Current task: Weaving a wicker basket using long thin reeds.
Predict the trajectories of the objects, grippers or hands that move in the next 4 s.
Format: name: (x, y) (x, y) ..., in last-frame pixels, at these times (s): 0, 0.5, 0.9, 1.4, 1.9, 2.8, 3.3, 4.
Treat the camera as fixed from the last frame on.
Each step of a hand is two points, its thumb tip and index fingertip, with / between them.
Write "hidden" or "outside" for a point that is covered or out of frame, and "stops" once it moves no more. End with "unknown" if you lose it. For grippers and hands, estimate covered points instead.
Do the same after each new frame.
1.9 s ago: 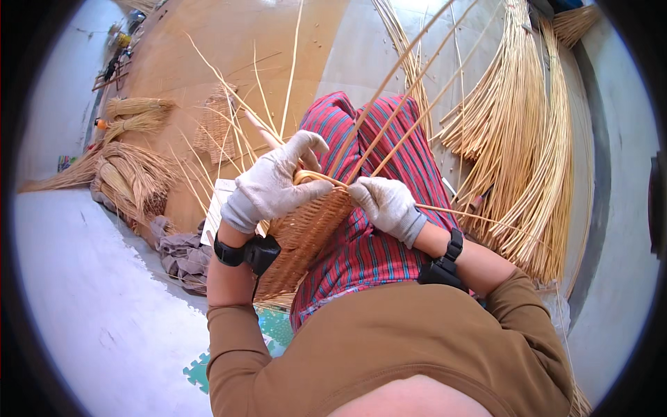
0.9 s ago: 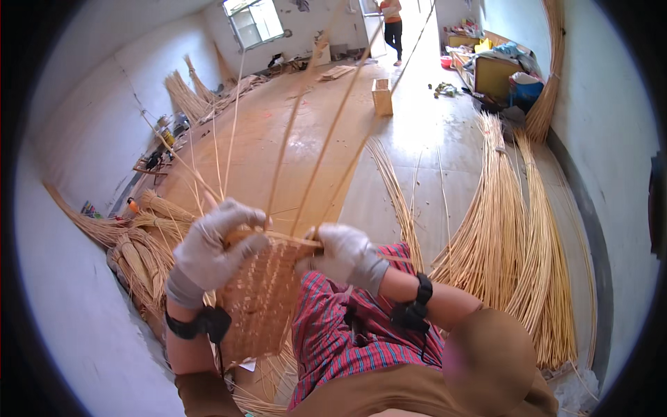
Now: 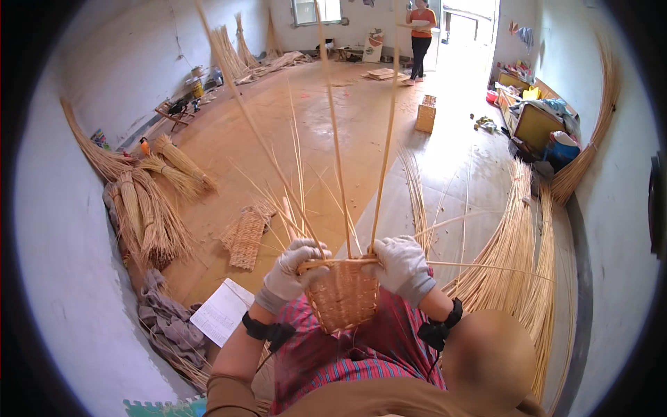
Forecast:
partly woven wicker basket: (342, 294) (345, 293) (342, 294) (338, 296) (339, 295) (335, 295) (332, 300) (309, 305)
left hand: (326, 274)/(327, 258) (326, 269)/(318, 258) (326, 268)/(320, 260) (322, 274)/(314, 259) (335, 271)/(328, 262) (329, 273)/(330, 251) (323, 274)/(324, 255) (295, 294)/(289, 272)
right hand: (365, 268)/(377, 255) (357, 274)/(372, 252) (349, 271)/(371, 256) (369, 257)/(374, 244) (376, 254)/(381, 242) (310, 207)/(300, 198) (333, 279)/(344, 250) (309, 292)/(313, 264)

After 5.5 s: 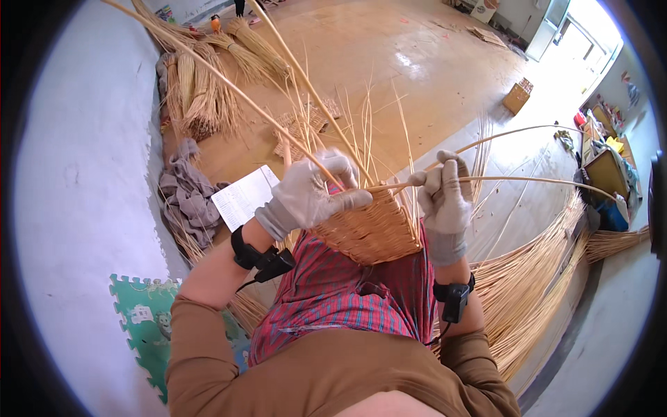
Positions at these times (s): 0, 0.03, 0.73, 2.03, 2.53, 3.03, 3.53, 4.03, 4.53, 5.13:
left hand: (364, 199)/(352, 184) (365, 201)/(352, 189) (374, 189)/(365, 181) (360, 198)/(359, 171) (363, 187)/(359, 173) (364, 192)/(358, 178) (363, 190)/(358, 177) (368, 191)/(362, 177) (369, 187)/(365, 173) (369, 184)/(363, 173)
right hand: (452, 162)/(438, 152) (450, 162)/(436, 153) (421, 194)/(407, 182) (409, 137)/(394, 141) (407, 138)/(389, 141) (403, 144)/(386, 145) (401, 142)/(383, 144) (402, 140)/(384, 140) (400, 182)/(400, 179) (357, 220)/(373, 198)

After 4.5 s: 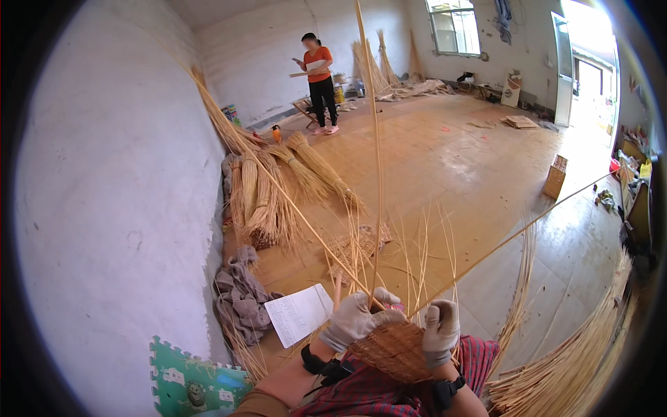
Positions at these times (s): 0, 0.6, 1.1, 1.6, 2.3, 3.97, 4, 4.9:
partly woven wicker basket: (392, 348) (391, 349) (408, 355) (398, 343) (382, 327) (369, 334) (371, 335) (400, 362)
left hand: (400, 317)/(398, 304) (401, 314)/(397, 304) (399, 329)/(397, 313) (378, 284)/(374, 275) (370, 255)/(368, 245) (345, 269)/(343, 260) (346, 270)/(344, 260) (363, 309)/(357, 300)
right hand: (432, 308)/(433, 305) (392, 342)/(409, 322) (497, 346)/(495, 343) outside outside outside outside outside

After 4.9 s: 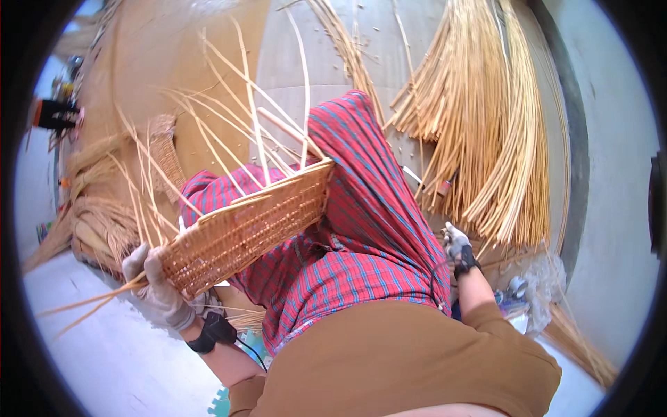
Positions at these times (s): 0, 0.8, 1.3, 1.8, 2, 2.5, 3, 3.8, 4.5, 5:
partly woven wicker basket: (248, 229) (231, 245) (232, 243) (234, 240) (233, 240) (233, 242) (232, 244) (224, 244) (211, 261) (214, 258)
short thick wooden stick: hidden (213, 127) (208, 145) (217, 140) (219, 140) (233, 134) (230, 141) (112, 183) (151, 198) (159, 236)
left hand: (149, 256)/(145, 249) (188, 244)/(173, 242) (191, 239)/(177, 238) (188, 238)/(175, 235) (188, 238)/(174, 236) (189, 240)/(180, 231) (188, 240)/(180, 232) (197, 245)/(169, 231) (195, 247)/(157, 223) (190, 248)/(166, 227)
right hand: (448, 221)/(446, 227) (213, 207)/(203, 199) (218, 191)/(214, 189) (225, 184)/(219, 183) (226, 186)/(220, 183) (238, 185)/(231, 179) (238, 191)/(229, 183) (133, 215)/(134, 206) (138, 203)/(155, 201) (89, 281)/(83, 262)

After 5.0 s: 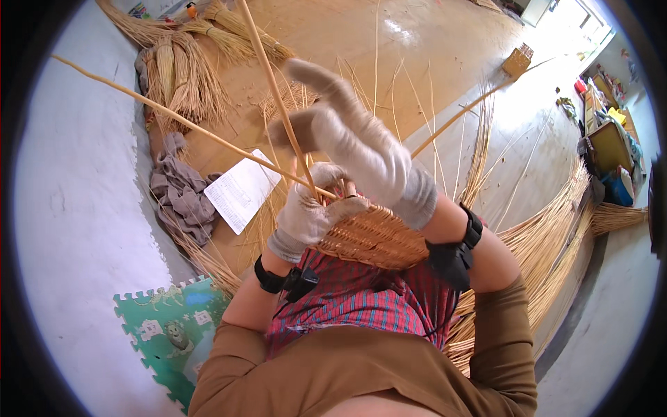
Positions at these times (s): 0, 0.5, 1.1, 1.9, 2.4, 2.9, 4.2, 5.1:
partly woven wicker basket: (370, 236) (363, 234) (358, 238) stops
short thick wooden stick: (339, 172) (338, 134) (330, 129) (321, 137) stops
left hand: (359, 210)/(353, 175) (354, 199)/(351, 174) (356, 203)/(351, 170) (354, 205)/(355, 190) (351, 205)/(347, 197) stops
right hand: (312, 124)/(294, 97) (399, 124)/(380, 122) (397, 128)/(380, 125) (394, 130)/(376, 128) (387, 126)/(370, 126) (385, 124)/(367, 125) unknown

